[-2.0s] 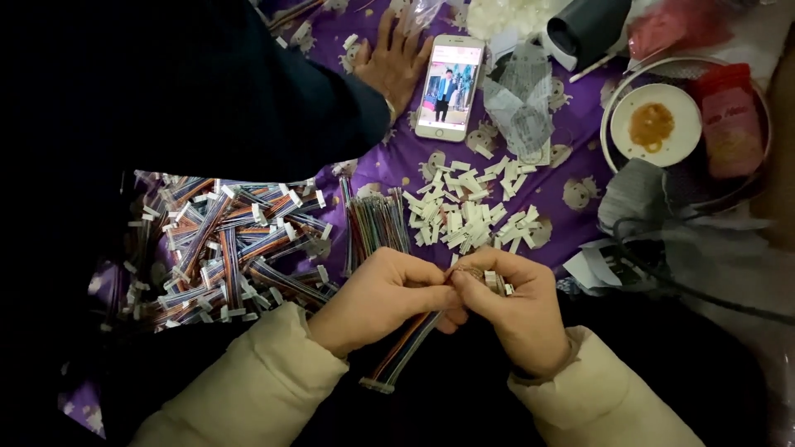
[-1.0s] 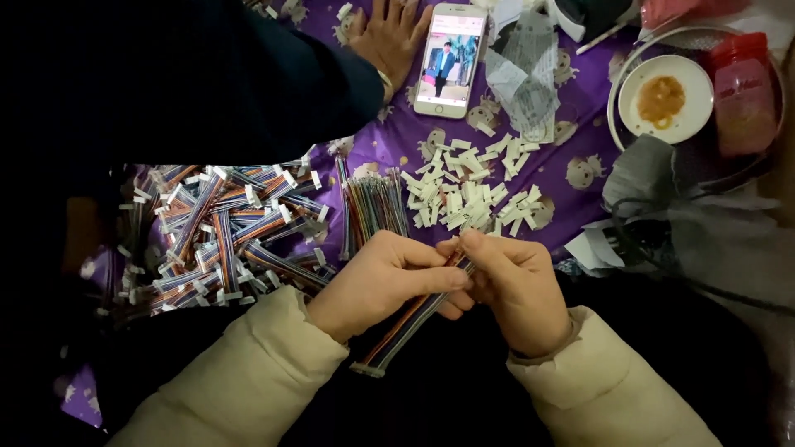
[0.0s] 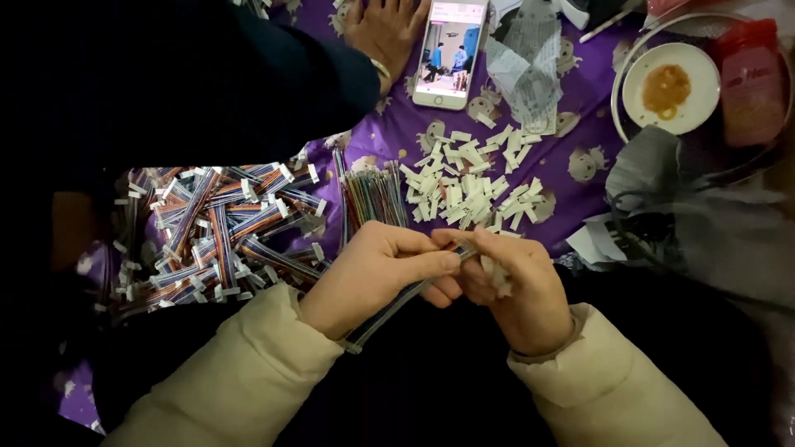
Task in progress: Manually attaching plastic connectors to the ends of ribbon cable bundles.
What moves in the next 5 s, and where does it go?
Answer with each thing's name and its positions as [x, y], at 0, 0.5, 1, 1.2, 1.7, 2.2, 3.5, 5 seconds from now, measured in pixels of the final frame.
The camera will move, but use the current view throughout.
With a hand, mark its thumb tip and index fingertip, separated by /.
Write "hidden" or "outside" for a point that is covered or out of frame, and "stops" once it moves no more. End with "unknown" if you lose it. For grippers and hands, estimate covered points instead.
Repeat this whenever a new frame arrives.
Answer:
multicolored ribbon cable: [407, 296] [404, 287] [417, 298] [414, 295] [389, 297] [373, 302] [372, 304] [376, 282]
handful of white plastic connectors: [497, 278] [494, 272] [491, 267] [490, 270] [495, 282] [501, 296] [493, 277] [488, 264]
white plastic connector: hidden hidden [475, 240] [470, 238] [436, 269] [452, 277] [444, 281] [443, 256]
left hand: [451, 260]/[462, 273] [448, 255]/[454, 272] [465, 289]/[473, 292] [468, 293]/[480, 287] [432, 305]/[437, 314] [417, 296]/[422, 310] [419, 296]/[419, 313] [423, 263]/[407, 283]
right hand: [488, 229]/[440, 234] [479, 231]/[446, 226] [488, 238]/[458, 215] [483, 238]/[452, 210] [454, 276]/[432, 271] [468, 278]/[451, 264] [460, 284]/[442, 269] [445, 258]/[441, 250]

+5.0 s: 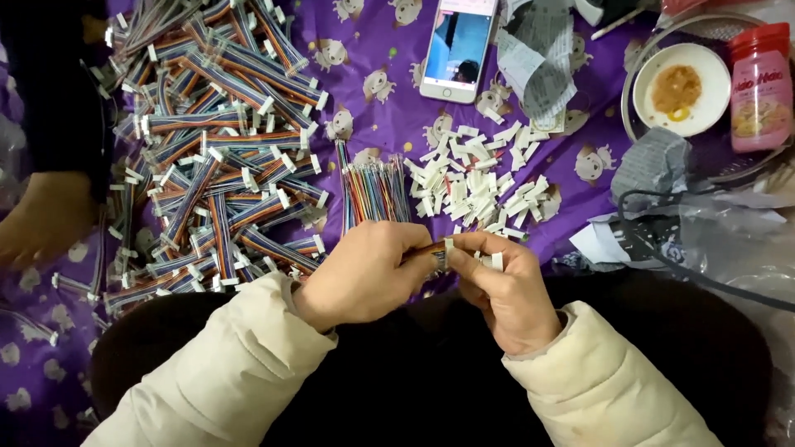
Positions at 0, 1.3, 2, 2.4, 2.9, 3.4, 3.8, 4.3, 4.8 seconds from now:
multicolored ribbon cable: hidden hidden hidden [405, 285] [420, 196] [384, 214] [403, 318] [412, 315] [410, 317]
handful of white plastic connectors: [492, 261] [493, 285] [476, 296] [466, 301] [463, 277] [457, 288] [466, 287] [477, 286] [489, 284]
left hand: [430, 258]/[414, 277] [393, 262]/[413, 250] [372, 254]/[395, 243] [423, 309]/[457, 224] [431, 262]/[453, 250] [373, 180]/[397, 189] [445, 272]/[450, 287] [452, 277]/[460, 279] [453, 279]/[464, 280]
right hand: [450, 255]/[446, 247] [468, 229]/[450, 238] [453, 238]/[439, 244] [430, 261]/[431, 287] [434, 279]/[421, 284] [426, 294]/[412, 295] [472, 241]/[437, 250] [458, 238]/[443, 256] [467, 241]/[459, 253]

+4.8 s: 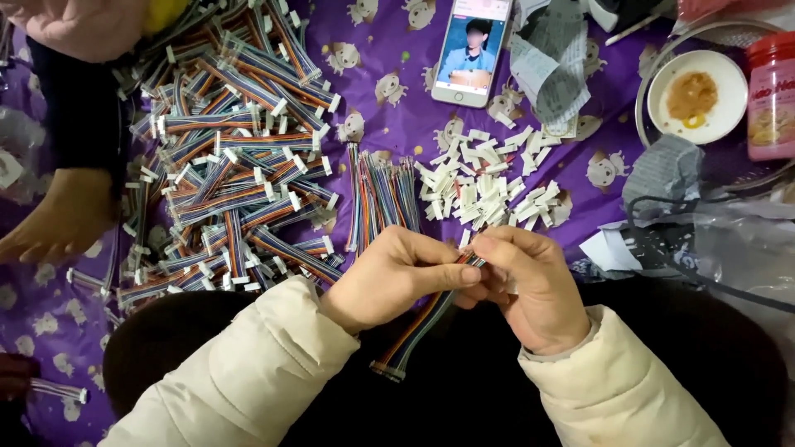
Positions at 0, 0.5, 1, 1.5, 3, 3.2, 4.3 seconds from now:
multicolored ribbon cable: [426, 315] [428, 315] [429, 316] [421, 303] [381, 293] stops
handful of white plastic connectors: [507, 283] [509, 287] [506, 287] hidden [495, 293] [494, 292] [496, 270]
left hand: [470, 277]/[481, 278] [469, 274]/[482, 275] [485, 274]/[467, 304] [475, 259]/[474, 272] [428, 294]/[428, 303] stops
right hand: [484, 238]/[476, 251] [489, 233]/[487, 267] [488, 238]/[476, 254] [488, 229]/[479, 242] [463, 273]/[445, 257] [462, 274]/[444, 256] [454, 276]/[444, 254]

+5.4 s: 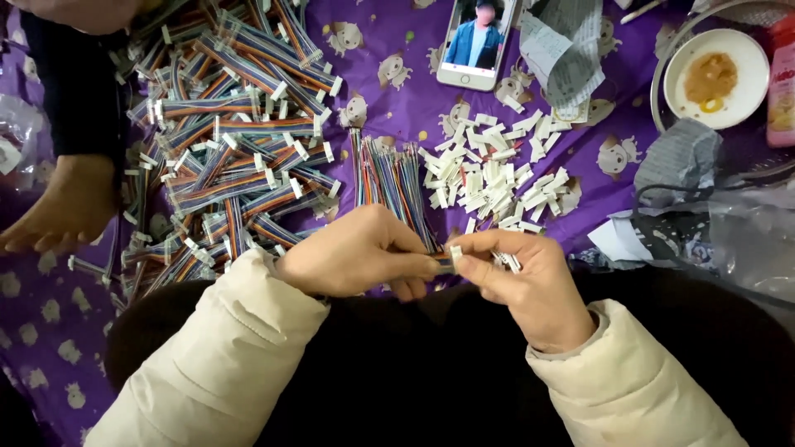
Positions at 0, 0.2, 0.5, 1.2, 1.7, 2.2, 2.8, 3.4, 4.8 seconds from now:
multicolored ribbon cable: [383, 276] [378, 271] [374, 270] [379, 254] [386, 234] [385, 245] [256, 205] hidden hidden
white plastic connector: [456, 257] [453, 254] [450, 258] [453, 244] [469, 233] [467, 239] [337, 198] hidden hidden
left hand: [426, 270]/[425, 288] [432, 273]/[422, 295] [429, 274]/[419, 295] [423, 259]/[420, 260] [442, 262]/[432, 243] [450, 253]/[447, 258] [307, 208]/[288, 198] [397, 269]/[403, 225] [446, 251]/[454, 268]
right hand: [457, 264]/[454, 249] [453, 261]/[448, 248] [455, 269]/[446, 257] [459, 249]/[448, 234] [476, 230]/[468, 218] [478, 237]/[466, 224] [500, 216]/[480, 203] [486, 228]/[467, 225] [445, 274]/[444, 281]

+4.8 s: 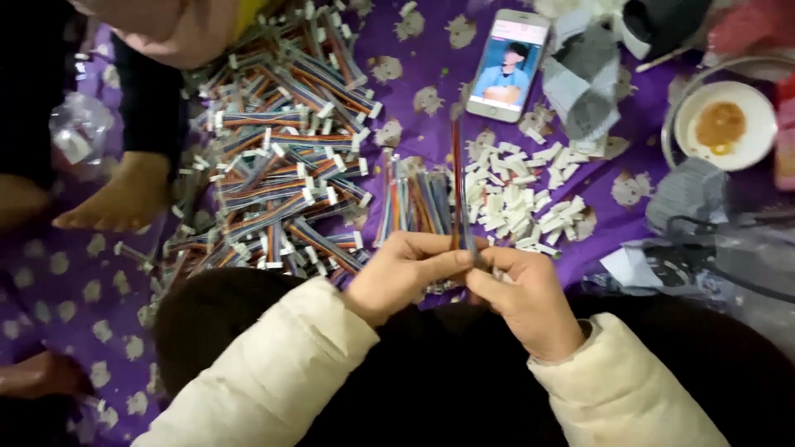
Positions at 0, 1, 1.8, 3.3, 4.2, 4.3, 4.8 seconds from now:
multicolored ribbon cable: [460, 199] [508, 149] [441, 190] [442, 289] [445, 306] stops
left hand: [472, 252]/[478, 268] outside [425, 261]/[442, 229] [472, 240]/[480, 257] [491, 267]/[482, 286] [492, 268]/[485, 286] [489, 272]/[479, 291]
right hand: [467, 277]/[466, 282] [525, 188]/[520, 200] [470, 276]/[465, 282] [511, 247]/[502, 267] [506, 232]/[506, 262] [507, 232]/[507, 256] [500, 234]/[496, 264]

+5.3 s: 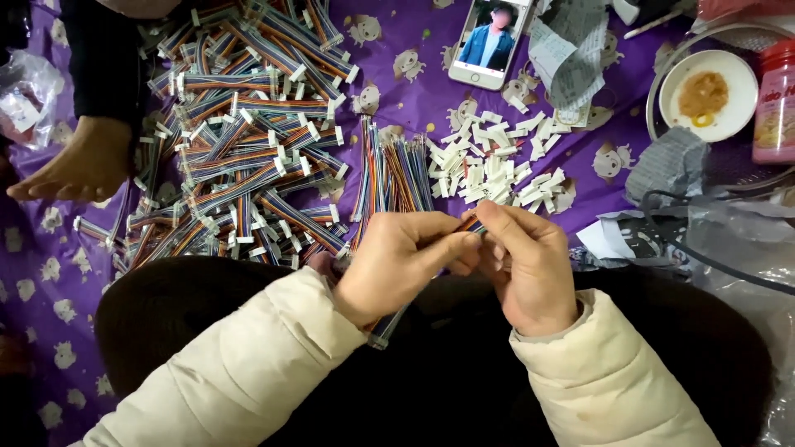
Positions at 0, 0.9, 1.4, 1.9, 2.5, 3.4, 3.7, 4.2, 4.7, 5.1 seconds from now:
multicolored ribbon cable: [422, 281] [418, 275] [403, 259] [387, 265] [387, 254] [388, 270] stops
handful of white plastic connectors: hidden hidden [504, 261] [489, 261] [505, 279] [509, 282] [509, 282] [508, 282] [508, 284] [509, 261]
white plastic connector: hidden hidden [491, 236] [467, 220] [461, 221] [461, 254] [461, 255] [457, 252] stops
left hand: [472, 243]/[474, 248] [470, 236]/[477, 254] [447, 224]/[453, 240] [440, 263]/[445, 277] [439, 252]/[445, 263] [433, 265]/[438, 279] [433, 267]/[439, 279] [429, 262]/[434, 274] stops
right hand: [484, 202]/[481, 224] [492, 198]/[473, 228] [499, 239]/[466, 187] [470, 227]/[453, 202] [471, 251]/[453, 238] [473, 257]/[454, 233] [472, 258]/[455, 232] [468, 256]/[453, 232] [466, 260]/[455, 240] [461, 255]/[453, 241]

